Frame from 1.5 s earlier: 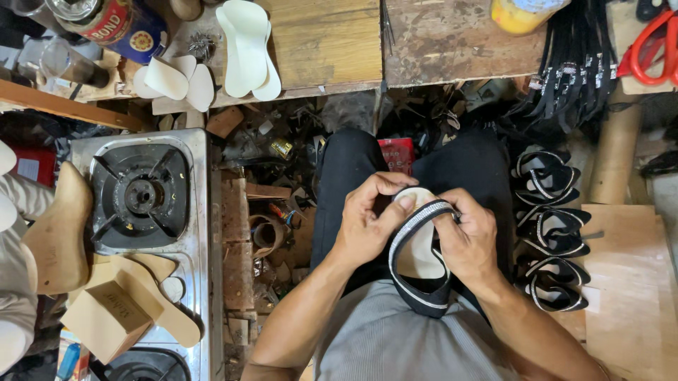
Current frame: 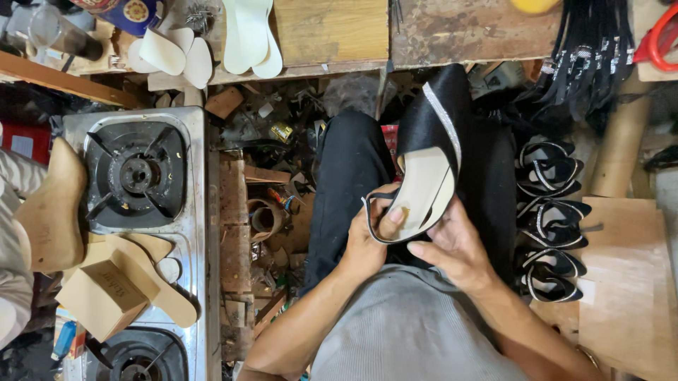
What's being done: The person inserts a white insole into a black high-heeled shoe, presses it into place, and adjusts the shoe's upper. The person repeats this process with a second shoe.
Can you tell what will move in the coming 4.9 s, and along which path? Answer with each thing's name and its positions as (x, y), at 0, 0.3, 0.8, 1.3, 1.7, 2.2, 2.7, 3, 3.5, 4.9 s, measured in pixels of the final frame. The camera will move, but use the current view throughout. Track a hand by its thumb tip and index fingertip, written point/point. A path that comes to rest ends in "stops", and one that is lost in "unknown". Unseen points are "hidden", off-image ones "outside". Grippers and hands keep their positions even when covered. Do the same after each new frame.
left hand: (401, 211)/(409, 207) (380, 232)/(399, 178) (403, 192)/(412, 191) (405, 169)/(412, 185) (400, 159)/(411, 177) (376, 173)/(395, 132) (355, 163)/(386, 127) (363, 175)/(391, 142) (357, 170)/(388, 142) (321, 156)/(365, 124)
right hand: (421, 244)/(437, 182) (435, 226)/(446, 179) (418, 221)/(439, 177) (418, 221)/(439, 177) (415, 228)/(435, 182) (430, 230)/(430, 194) (412, 209)/(411, 192) (411, 204)/(405, 196) (417, 211)/(415, 207) (419, 223)/(411, 224)

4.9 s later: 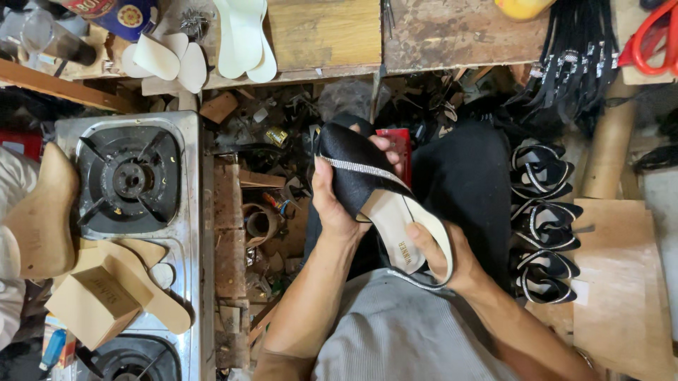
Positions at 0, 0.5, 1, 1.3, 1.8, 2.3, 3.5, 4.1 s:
left hand: (314, 158)/(359, 126) (298, 148)/(354, 122) (274, 151)/(333, 117) (259, 158)/(323, 134) (394, 197)/(412, 167) (376, 173)/(396, 142) (373, 175)/(388, 175) (335, 164)/(360, 161)
right hand: (413, 225)/(405, 226) (415, 221)/(408, 220) (415, 219)/(400, 210) (438, 211)/(421, 200) (442, 188)/(419, 180) (460, 156)/(428, 146) (403, 217)/(418, 178) (417, 248)/(421, 210)

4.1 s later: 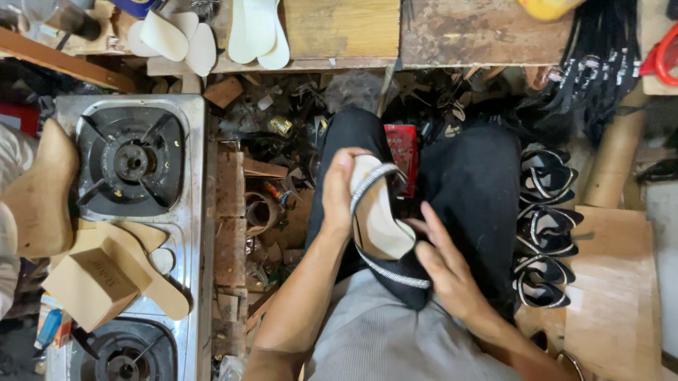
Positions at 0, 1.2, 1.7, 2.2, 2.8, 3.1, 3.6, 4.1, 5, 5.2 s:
left hand: (342, 158)/(367, 157) (408, 251)/(412, 240) (416, 232)/(414, 231) (406, 178)/(403, 162) (402, 194)/(401, 174) (403, 195)/(394, 166) (367, 159)/(405, 155) (339, 148)/(387, 139) (341, 159)/(386, 149) (343, 153)/(390, 144)
right hand: (420, 248)/(426, 210) (478, 192)/(471, 187) (449, 186)/(444, 181) (456, 172)/(455, 147) (426, 195)/(439, 177) (419, 203)/(426, 180) (413, 208)/(415, 210) (440, 241)/(429, 220) (424, 237)/(418, 228) (419, 232)/(416, 233)

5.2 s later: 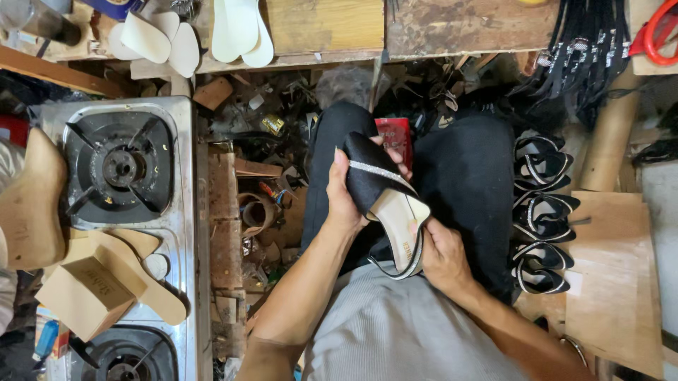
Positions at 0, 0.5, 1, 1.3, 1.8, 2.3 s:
left hand: (334, 149)/(381, 137) (304, 118)/(363, 97) (292, 114)/(347, 92) (268, 114)/(325, 80) (272, 118)/(326, 83) (316, 160)/(365, 121)
right hand: (416, 225)/(413, 226) (424, 211)/(413, 194) (431, 205)/(416, 194) (425, 214)/(417, 186) (403, 219)/(419, 191) (396, 202)/(410, 190)

